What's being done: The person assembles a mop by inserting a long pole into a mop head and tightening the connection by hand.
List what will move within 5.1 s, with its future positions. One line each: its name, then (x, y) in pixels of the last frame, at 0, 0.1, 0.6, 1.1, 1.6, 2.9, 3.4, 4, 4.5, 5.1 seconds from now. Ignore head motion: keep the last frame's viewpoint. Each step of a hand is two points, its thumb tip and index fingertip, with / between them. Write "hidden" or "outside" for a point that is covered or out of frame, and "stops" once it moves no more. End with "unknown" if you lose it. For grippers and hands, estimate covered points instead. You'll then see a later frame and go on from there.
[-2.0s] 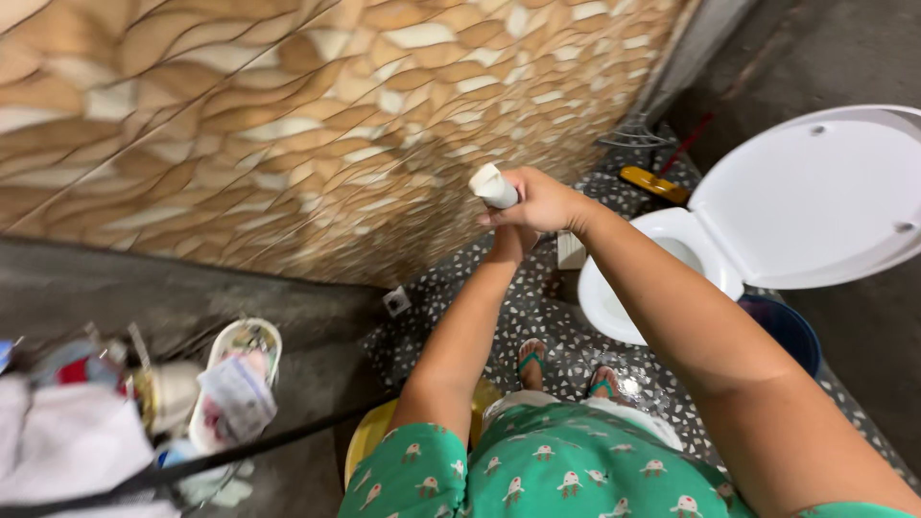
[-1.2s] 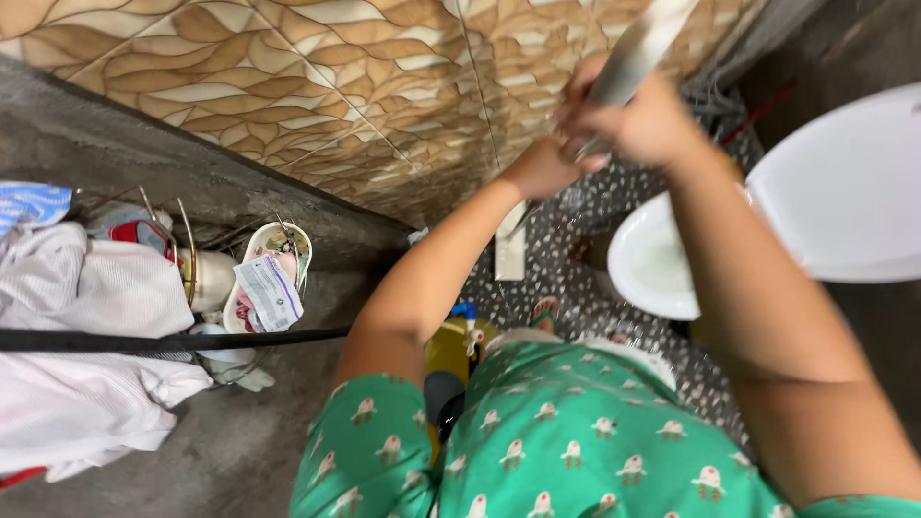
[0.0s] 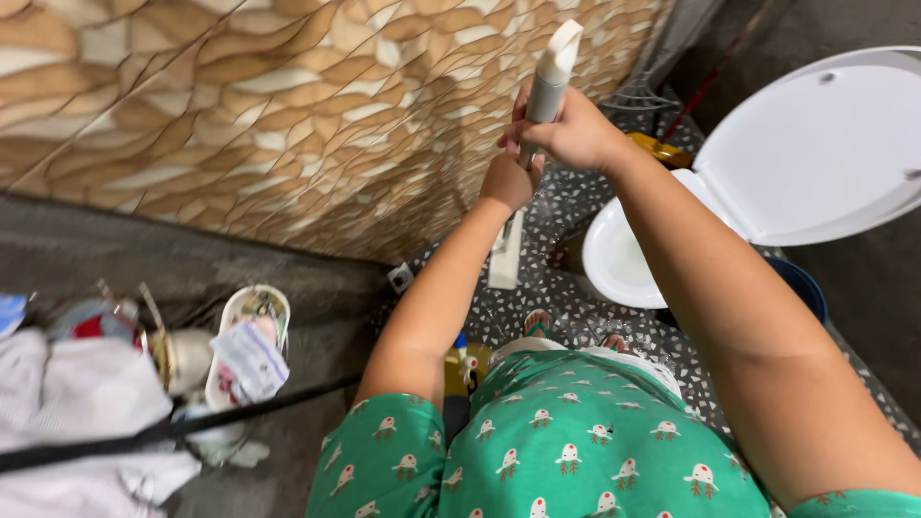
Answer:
flat mop with long metal pole: (528, 155) (520, 159) (576, 127) (655, 149) (612, 165) (620, 275) (674, 380) (740, 451) (880, 514) outside
left hand: (540, 159)/(533, 164) (531, 160)/(521, 168) (600, 138)/(575, 151) (649, 167)/(653, 154) (614, 167)/(619, 142) (609, 277)/(607, 250) (668, 375)/(667, 347) (669, 411)/(658, 386) (787, 483)/(797, 463) outside
right hand: (522, 141)/(520, 121) (520, 138)/(518, 121) (585, 77)/(591, 68) (651, 139)/(648, 131) (594, 159)/(604, 151) (659, 260)/(664, 227) (690, 356)/(698, 351) outside outside unknown

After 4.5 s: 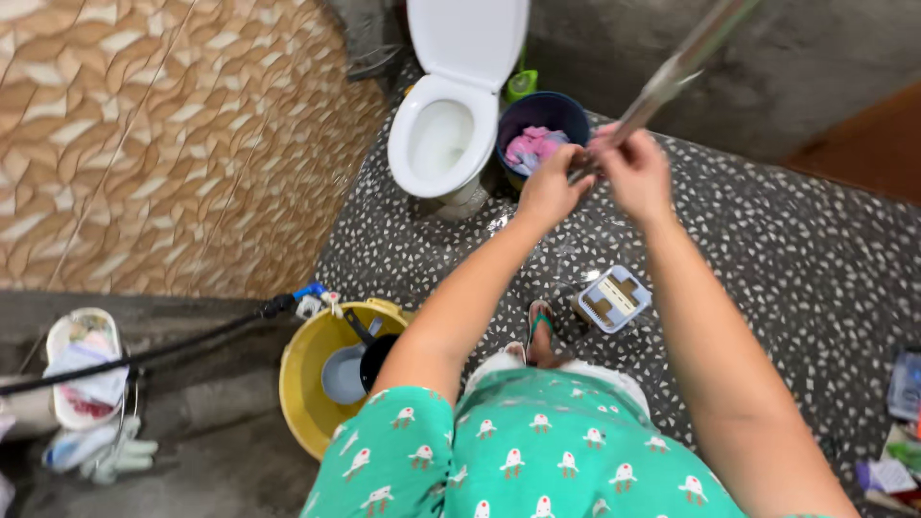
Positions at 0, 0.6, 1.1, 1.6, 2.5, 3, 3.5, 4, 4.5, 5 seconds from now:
flat mop with long metal pole: (612, 141) outside outside (893, 222) (829, 208) (859, 218) outside outside outside outside
left hand: (582, 178)/(577, 161) (867, 223)/(852, 201) outside/(901, 230) (831, 248)/(820, 221) (717, 253)/(723, 220) (725, 250)/(727, 223) outside outside outside outside
right hand: (597, 146)/(600, 133) outside outside outside outside outside unknown

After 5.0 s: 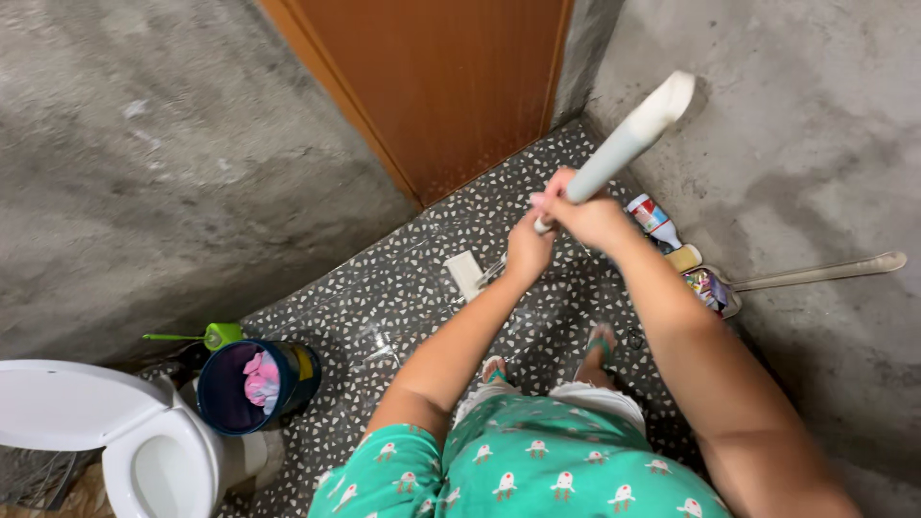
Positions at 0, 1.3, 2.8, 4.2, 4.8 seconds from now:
flat mop with long metal pole: (544, 224) (425, 203) (465, 132) (262, 304) (203, 430)
left hand: (555, 229)/(549, 213) (465, 201)/(455, 182) (498, 138)/(492, 121) (277, 284)/(266, 276) (260, 380)/(225, 376)
right hand: (538, 199)/(549, 209) (391, 217)/(397, 201) (441, 119)/(444, 108) (210, 343)/(213, 325) (110, 504)/(101, 492)

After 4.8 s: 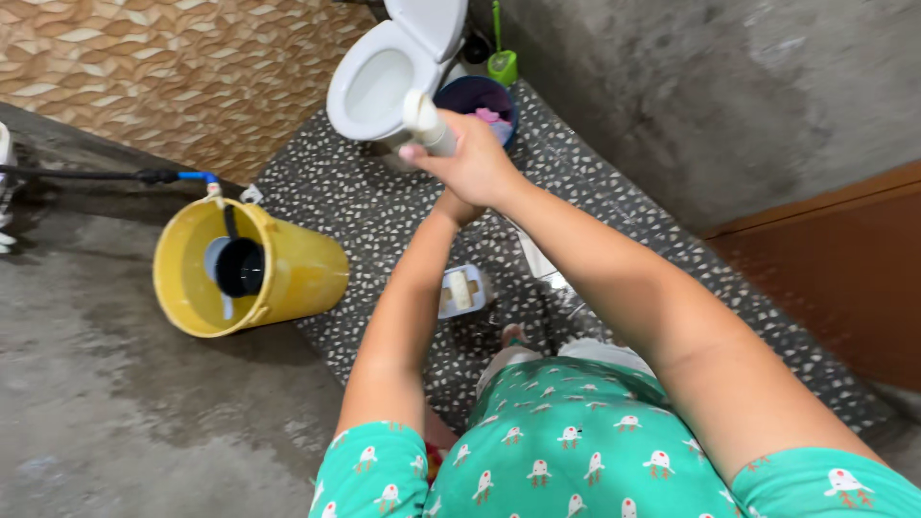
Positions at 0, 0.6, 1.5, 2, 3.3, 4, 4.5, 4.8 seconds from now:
flat mop with long metal pole: (458, 170) (533, 209) (700, 340) (556, 262) outside (720, 365) (702, 321) (849, 344)
left hand: (497, 179)/(494, 146) (553, 216)/(554, 209) (715, 352)/(734, 334) (575, 268)/(591, 263) outside (698, 354)/(697, 339) (674, 317)/(673, 290) (792, 333)/(792, 321)
right hand: (407, 159)/(410, 141) (518, 174)/(536, 190) (671, 327)/(697, 335) (541, 230)/(559, 244) outside (801, 390)/(807, 400) (789, 343)/(787, 343) outside

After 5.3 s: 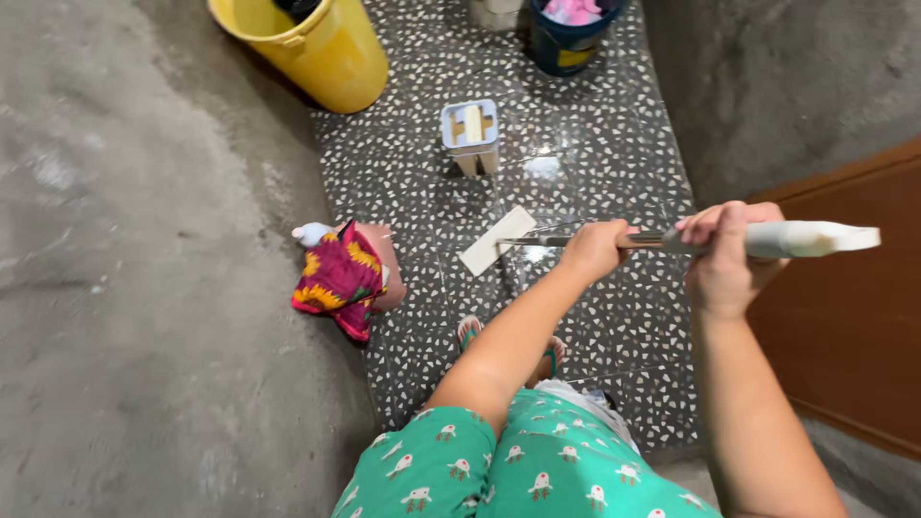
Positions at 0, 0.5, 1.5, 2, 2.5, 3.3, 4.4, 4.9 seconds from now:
flat mop with long metal pole: (645, 240) (484, 188) (429, 25) outside outside outside outside outside
left hand: (625, 244)/(624, 236) (487, 192)/(487, 190) (444, 63)/(451, 54) (443, 30)/(445, 29) (409, 5)/(413, 4) outside outside outside
right hand: (734, 204)/(731, 223) (498, 179)/(510, 174) outside outside outside outside outside outside

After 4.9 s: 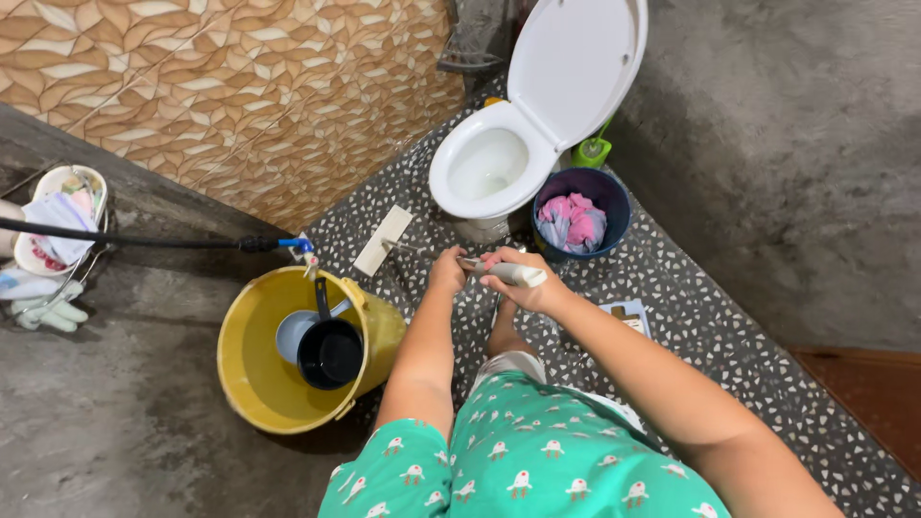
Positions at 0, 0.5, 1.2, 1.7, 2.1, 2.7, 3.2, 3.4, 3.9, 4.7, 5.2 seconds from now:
flat mop with long metal pole: (466, 263) (411, 281) (422, 218) (459, 205) (482, 215) (456, 312) (495, 469) (442, 487) (321, 332) (395, 419) (491, 454)
left hand: (469, 271)/(463, 256) (419, 284)/(419, 272) (431, 225)/(434, 220) (500, 219)/(504, 216) (520, 222)/(530, 211) (480, 308)/(483, 290) (509, 433)/(514, 418) (478, 468)/(490, 455) (355, 323)/(359, 312) (437, 384)/(443, 385) (502, 428)/(521, 425)
right hand: (484, 285)/(490, 270) (421, 317)/(422, 291) (404, 213)/(412, 203) (408, 204)/(422, 188) (413, 225)/(423, 215) (412, 375)/(415, 360) outside outside (281, 380)/(284, 375) (357, 464)/(379, 445) (474, 483)/(483, 473)

